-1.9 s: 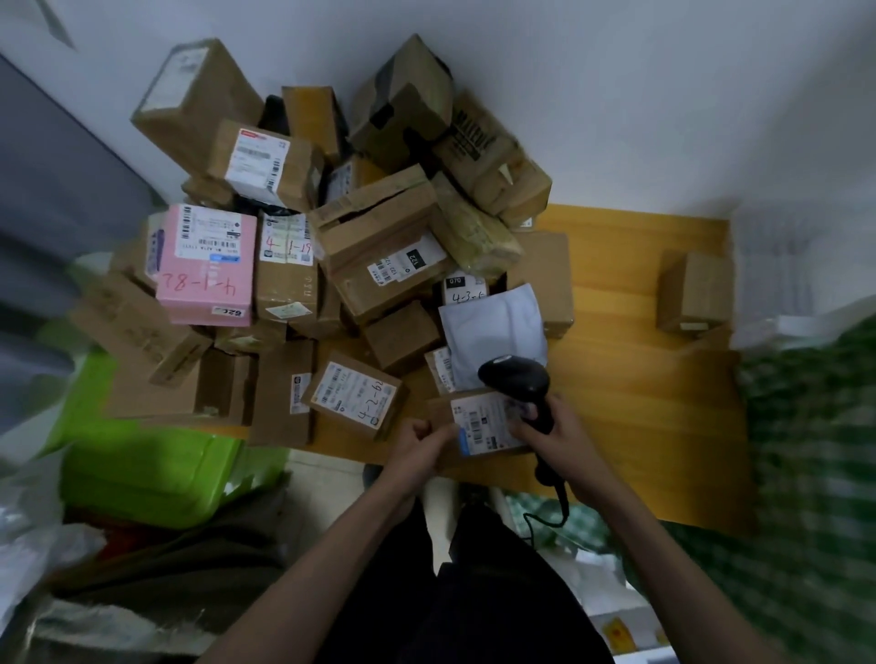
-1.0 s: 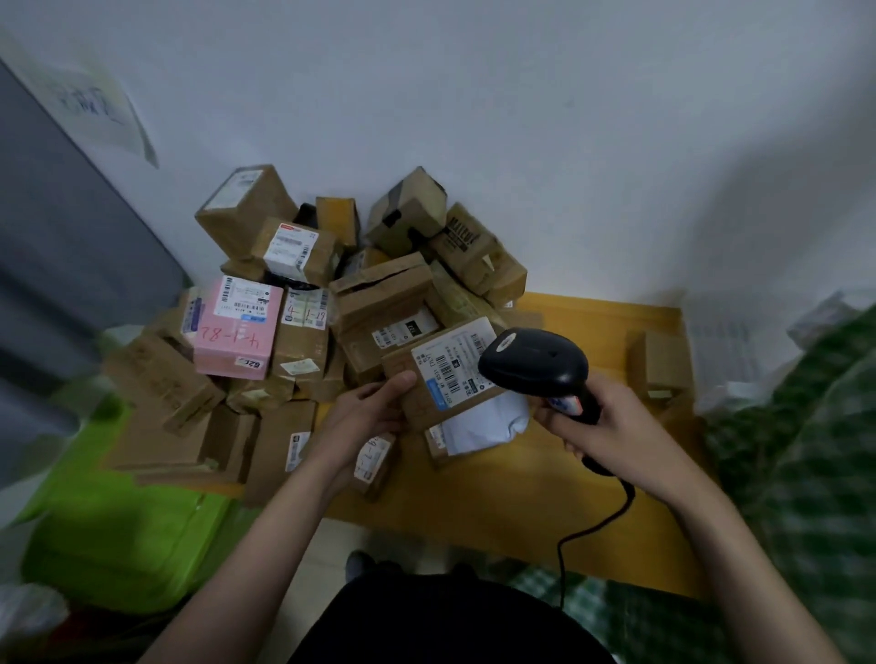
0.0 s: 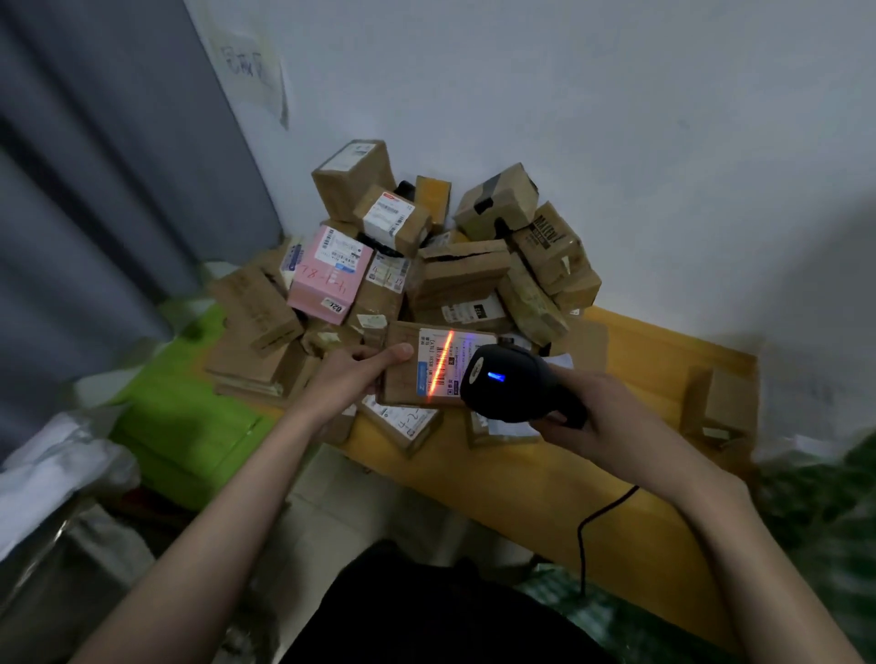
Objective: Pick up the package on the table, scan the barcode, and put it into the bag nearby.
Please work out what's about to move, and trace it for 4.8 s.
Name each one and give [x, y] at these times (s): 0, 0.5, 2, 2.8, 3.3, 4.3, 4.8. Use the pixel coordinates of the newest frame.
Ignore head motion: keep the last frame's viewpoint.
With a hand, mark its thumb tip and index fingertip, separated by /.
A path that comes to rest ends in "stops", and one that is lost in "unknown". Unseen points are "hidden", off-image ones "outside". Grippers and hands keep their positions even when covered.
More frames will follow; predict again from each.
black handheld barcode scanner: [513, 386] [289, 433] [256, 511] [527, 438] [475, 417] [495, 336] [522, 344]
small cardboard box with blue-patched label: [437, 364] [223, 461] hidden hidden hidden hidden hidden
small cardboard box with red numbers on label: [401, 419] [401, 419] [401, 419] [403, 407] [413, 446] [430, 367] [433, 319]
left hand: [410, 348]/[405, 361] [173, 464]/[182, 478] [175, 547]/[165, 508] [403, 422]/[368, 381] [405, 464]/[378, 404] [423, 387]/[417, 380] [434, 333]/[413, 332]
right hand: [534, 422]/[522, 409] [312, 472]/[299, 459] [261, 559]/[275, 540] [524, 470]/[524, 460] [473, 439]/[473, 434] [481, 373]/[482, 345] [514, 388]/[513, 374]

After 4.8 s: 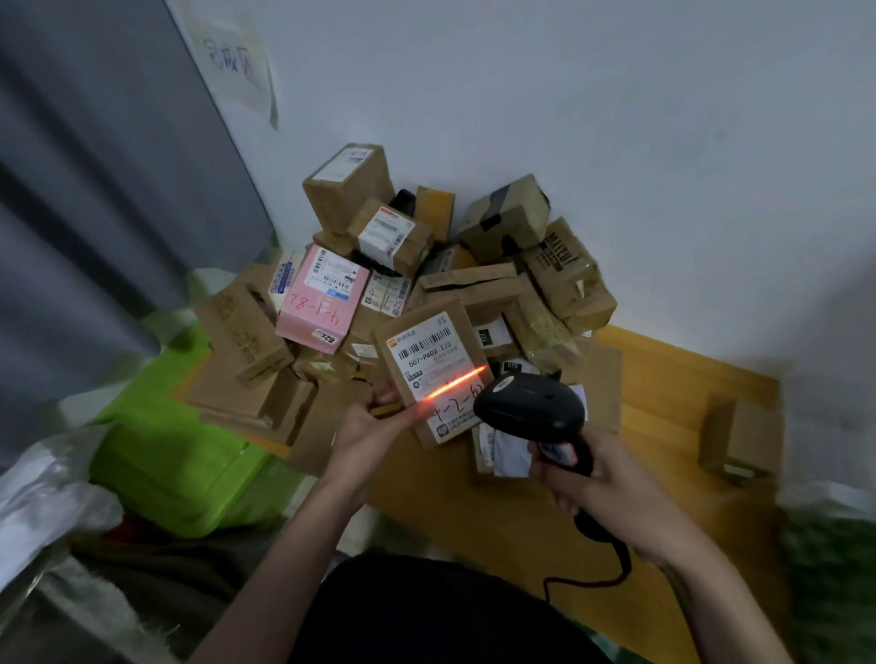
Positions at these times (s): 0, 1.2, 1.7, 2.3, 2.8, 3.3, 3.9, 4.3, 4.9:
black handheld barcode scanner: [539, 415] [403, 474] [173, 569] [59, 639] [195, 538] [488, 417] [628, 394] [627, 386] [666, 338]
small cardboard box with red numbers on label: [435, 370] [261, 512] outside outside hidden hidden hidden hidden hidden
cardboard box with red tape stripe: [469, 290] [469, 290] [469, 290] [469, 290] [469, 290] [469, 290] [469, 290] [475, 282] [519, 343]
left hand: [437, 399]/[413, 383] [305, 524]/[290, 508] outside outside [80, 640]/[49, 623] [346, 423]/[324, 392] [465, 317]/[449, 259] [455, 292]/[446, 251] [474, 340]/[485, 319]
right hand: [530, 467]/[530, 451] [414, 531]/[405, 513] [191, 624]/[191, 612] outside [209, 596]/[193, 581] [485, 470]/[480, 453] [610, 441]/[608, 424] [603, 429]/[604, 409] [630, 344]/[633, 338]

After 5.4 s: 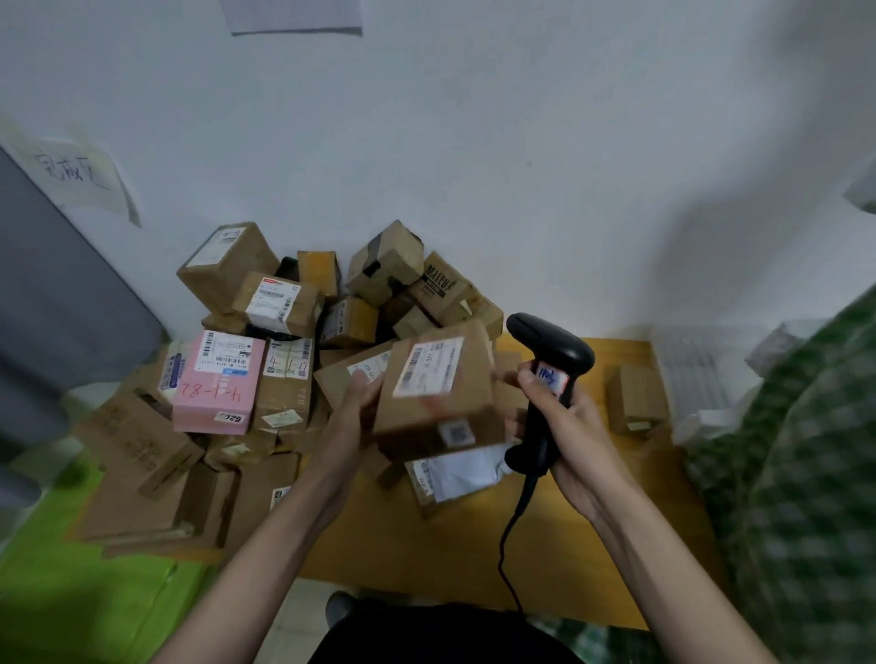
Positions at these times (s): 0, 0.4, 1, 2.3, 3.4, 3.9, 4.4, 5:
black handheld barcode scanner: [550, 356] [558, 371] [539, 377] [452, 409] outside outside [64, 646] [357, 386]
cardboard box with red tape stripe: [438, 390] [458, 391] [421, 395] [372, 419] outside outside hidden hidden
left hand: [363, 373]/[405, 371] [411, 408]/[409, 380] [388, 416]/[376, 383] [327, 443]/[325, 408] outside outside outside [227, 442]/[210, 418]
right hand: [520, 376]/[513, 368] [520, 406]/[526, 380] [522, 424]/[522, 409] [468, 455]/[462, 443] outside outside outside [368, 423]/[362, 407]

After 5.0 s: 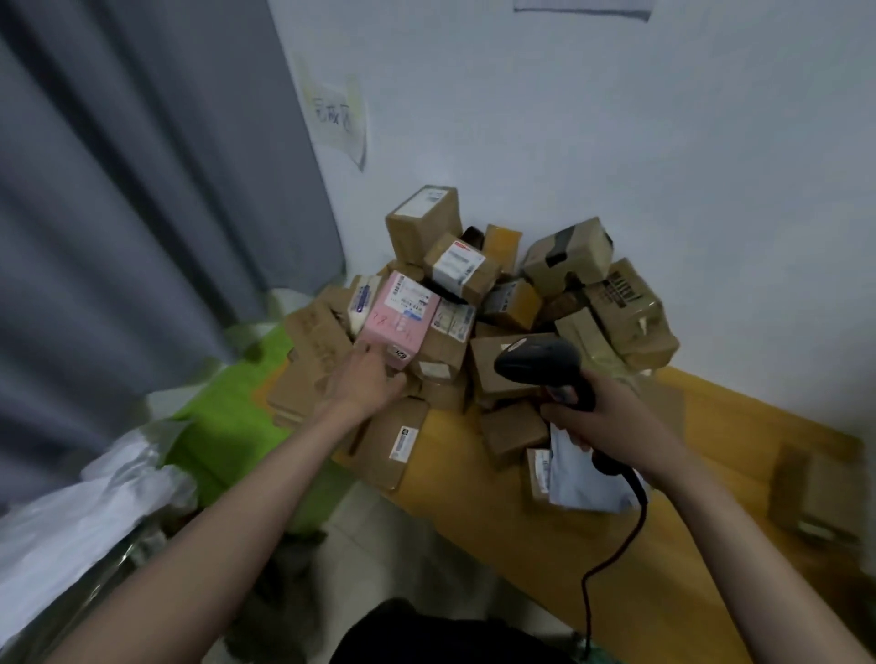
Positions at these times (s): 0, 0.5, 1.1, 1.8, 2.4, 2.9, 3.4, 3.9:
black handheld barcode scanner: [547, 367] [570, 338] [544, 322] [604, 328] [688, 374] [666, 406] [605, 442] [330, 493]
pink box: [398, 318] [404, 311] [400, 299] [521, 344] [553, 372] [539, 374] [490, 406] [282, 525]
left hand: [403, 373]/[393, 348] [433, 350]/[374, 296] [430, 316]/[368, 287] [505, 353]/[510, 362] [564, 406]/[537, 377] [555, 406]/[519, 365] [500, 456]/[466, 417] [254, 595]/[239, 574]
right hand: [548, 404]/[545, 388] [563, 373]/[565, 364] [539, 354]/[538, 341] [575, 357]/[580, 330] [654, 409]/[657, 394] [641, 449]/[644, 444] [590, 487]/[584, 473] [331, 550]/[339, 546]

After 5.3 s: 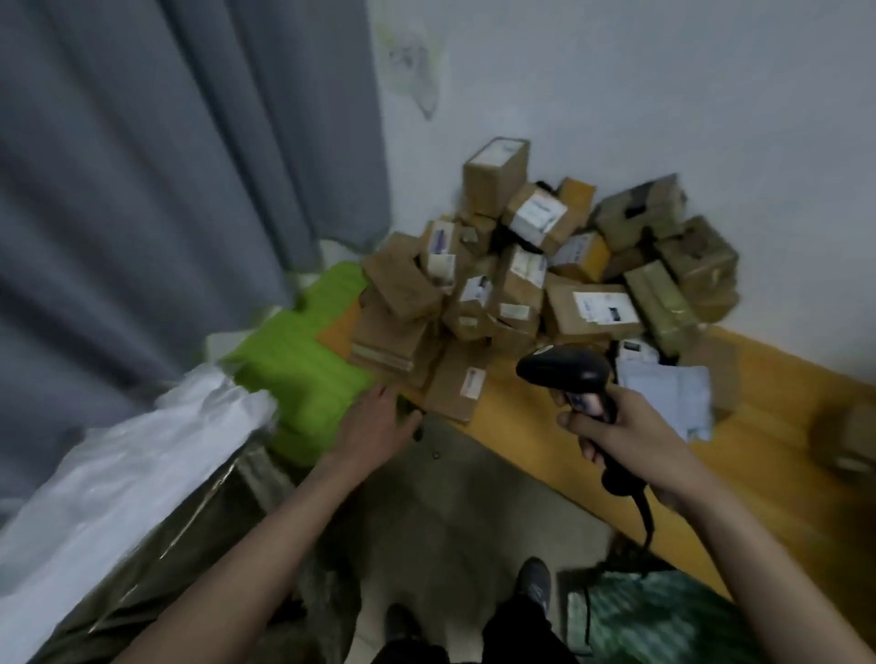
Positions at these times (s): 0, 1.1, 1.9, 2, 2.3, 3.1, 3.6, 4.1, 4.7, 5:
black handheld barcode scanner: [571, 374] [744, 416] [769, 318] [784, 309] [833, 336] [793, 383] [807, 411] [707, 417] [410, 492] [357, 514]
pale grey plastic mailer: [668, 396] [670, 395] [676, 363] [676, 360] [620, 352] [628, 350] [621, 371] [546, 390] [307, 583] [234, 643]
left hand: [418, 410]/[399, 385] [676, 425]/[653, 417] [682, 373]/[680, 362] [677, 363]/[678, 353] [642, 339]/[638, 333] [669, 327]/[657, 330] [661, 355]/[663, 358] [588, 385]/[587, 390] [292, 604]/[287, 624] outside
right hand: [559, 416]/[561, 412] [724, 429]/[723, 431] [749, 336]/[736, 320] [761, 333]/[755, 312] [811, 359]/[802, 344] [807, 418]/[795, 378] [829, 446]/[810, 407] [731, 450]/[704, 410] [439, 511]/[437, 500] [383, 539]/[364, 528]

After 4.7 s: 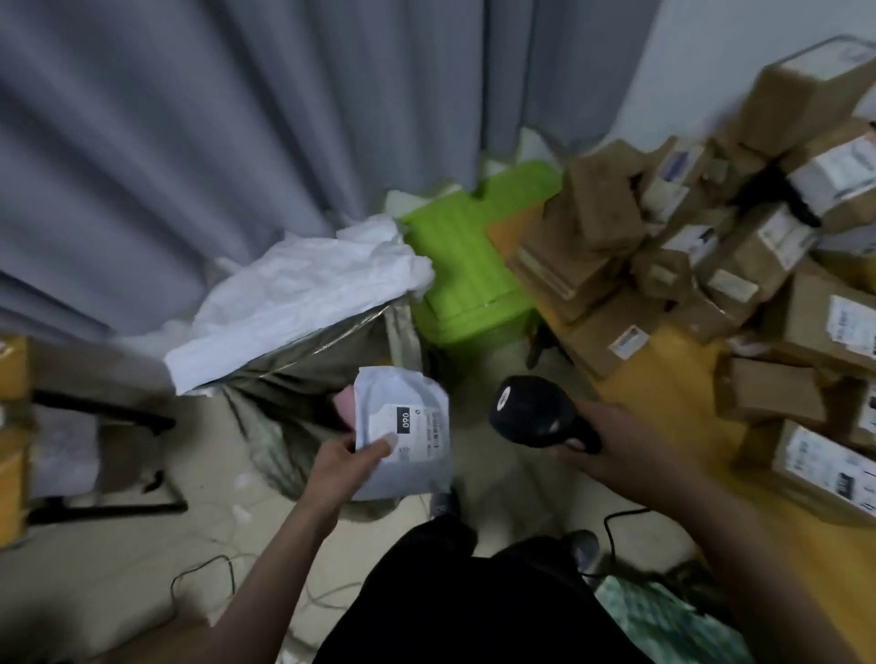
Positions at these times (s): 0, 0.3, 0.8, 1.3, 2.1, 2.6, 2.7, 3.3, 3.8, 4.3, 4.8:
black handheld barcode scanner: [537, 413] [478, 405] [523, 385] outside outside outside outside outside outside outside outside
pale grey plastic mailer: [401, 431] [340, 441] [353, 399] stops
small cardboard box marked 4-3-7: [813, 470] [813, 470] [813, 470] [813, 470] [867, 484] [865, 518] [865, 518] outside outside outside outside
left hand: [396, 443]/[387, 454] [318, 445]/[311, 455] [399, 399]/[391, 390] [630, 384]/[630, 348] [829, 495]/[842, 449] [810, 461]/outside [800, 466]/[815, 428] outside/[864, 471] outside outside outside/[859, 390]
right hand: [555, 446]/[564, 435] [492, 439]/[480, 420] [532, 425]/[530, 407] [875, 517]/outside outside outside outside outside outside outside outside

